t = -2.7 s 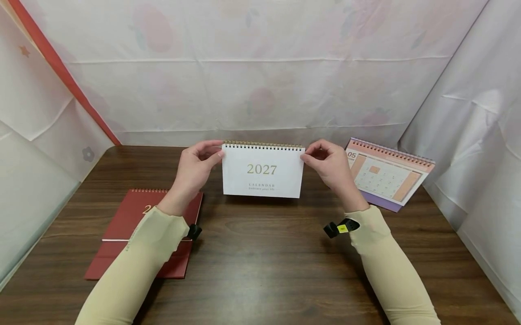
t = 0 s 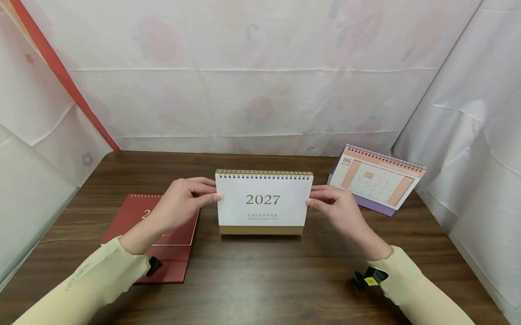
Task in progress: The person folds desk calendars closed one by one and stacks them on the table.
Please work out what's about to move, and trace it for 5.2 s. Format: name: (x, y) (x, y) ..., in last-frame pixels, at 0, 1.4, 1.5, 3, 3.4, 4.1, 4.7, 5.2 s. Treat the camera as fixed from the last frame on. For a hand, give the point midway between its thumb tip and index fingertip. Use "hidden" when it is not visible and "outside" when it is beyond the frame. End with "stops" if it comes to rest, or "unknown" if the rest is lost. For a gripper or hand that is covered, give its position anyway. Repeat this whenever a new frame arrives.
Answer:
white desk calendar with tan base: hidden (265, 221) (265, 221) (265, 227) (264, 233) stops

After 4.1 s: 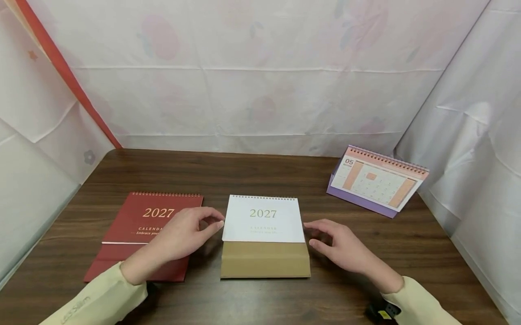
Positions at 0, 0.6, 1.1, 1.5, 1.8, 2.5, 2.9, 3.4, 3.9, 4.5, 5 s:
white desk calendar with tan base: (265, 235) (265, 235) (265, 236) (265, 236) (264, 235) (265, 237) (266, 232) (264, 232) (246, 232) (206, 227) (172, 232)
left hand: (216, 225) (227, 254) (228, 259) (229, 258) (227, 250) (221, 221) (223, 215) (222, 215) (202, 211) (169, 207) (137, 211)
right hand: (300, 235) (290, 256) (292, 259) (292, 260) (293, 257) (293, 255) (293, 250) (296, 234) (280, 234) (239, 233) (204, 237)

